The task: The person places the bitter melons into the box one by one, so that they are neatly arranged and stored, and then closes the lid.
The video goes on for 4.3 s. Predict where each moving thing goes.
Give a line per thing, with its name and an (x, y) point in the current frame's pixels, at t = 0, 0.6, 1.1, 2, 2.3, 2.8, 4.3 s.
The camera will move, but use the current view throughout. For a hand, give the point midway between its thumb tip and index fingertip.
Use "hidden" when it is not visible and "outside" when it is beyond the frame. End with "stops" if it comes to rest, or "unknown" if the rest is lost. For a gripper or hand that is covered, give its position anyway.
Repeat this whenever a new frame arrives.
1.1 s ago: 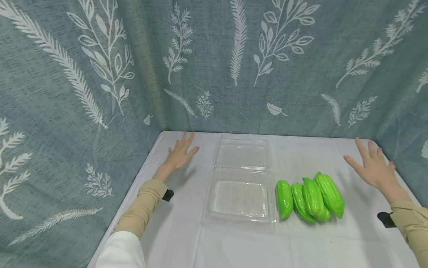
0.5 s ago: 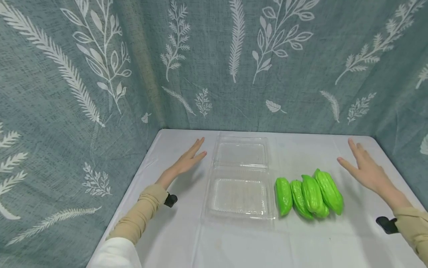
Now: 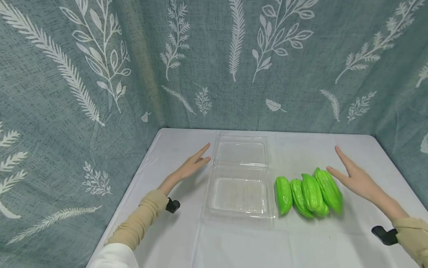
green bitter melon: (329, 190) (329, 190) (329, 190) (329, 190) (330, 191) (332, 190) (335, 183)
left hand: (202, 149) (208, 156) (210, 162) stops
right hand: (321, 156) (321, 168) (321, 175) (319, 183) (320, 183) (323, 182) (327, 176)

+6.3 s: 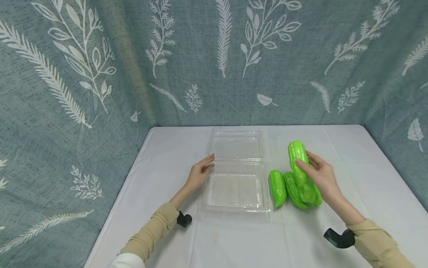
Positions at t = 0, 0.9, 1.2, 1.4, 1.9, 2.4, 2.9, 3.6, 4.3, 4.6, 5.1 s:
green bitter melon: (298, 162) (278, 166) (269, 168) (264, 170) (252, 175) (245, 178) (237, 183) (229, 187) (223, 187) (217, 187) (215, 187)
right hand: (292, 154) (271, 156) (261, 159) (256, 161) (245, 166) (237, 169) (229, 174) (221, 178) (215, 177) (212, 181) (210, 183)

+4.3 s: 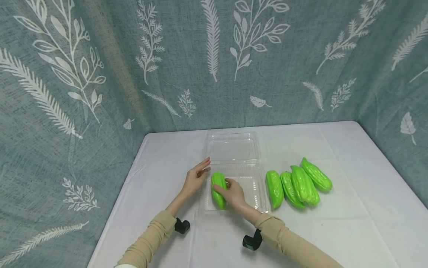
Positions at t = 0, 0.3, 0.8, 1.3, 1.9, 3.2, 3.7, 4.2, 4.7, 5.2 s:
right hand: (211, 181) (208, 184) (206, 186) (208, 186) (211, 185) (214, 175) (222, 169) (231, 164) (243, 161) (254, 160)

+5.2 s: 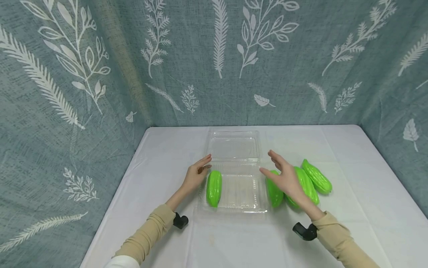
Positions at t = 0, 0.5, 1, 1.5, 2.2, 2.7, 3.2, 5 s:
right hand: (256, 159) (268, 157) (277, 158) (286, 159) (292, 168) (291, 174) (290, 176) (297, 171)

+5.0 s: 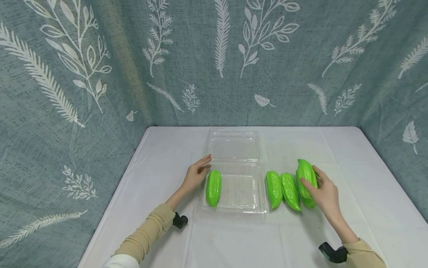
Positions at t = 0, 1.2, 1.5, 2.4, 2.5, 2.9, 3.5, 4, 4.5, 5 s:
green bitter melon: (306, 179) (302, 171) (299, 170) (289, 170) (288, 169) (282, 168) (274, 167) (265, 170) (258, 172) (249, 175)
right hand: (297, 171) (294, 164) (289, 164) (280, 162) (279, 162) (273, 161) (265, 161) (256, 162) (248, 165) (241, 167)

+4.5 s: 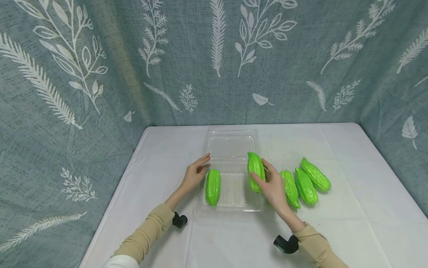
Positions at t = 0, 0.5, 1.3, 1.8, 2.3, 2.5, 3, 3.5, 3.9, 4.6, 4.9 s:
green bitter melon: (256, 172) (248, 175) (239, 179) (235, 183) (232, 184) (230, 185) (227, 186) (225, 188) stops
right hand: (247, 165) (239, 167) (230, 171) (227, 173) (223, 175) (222, 176) (219, 177) (217, 179) (218, 183) stops

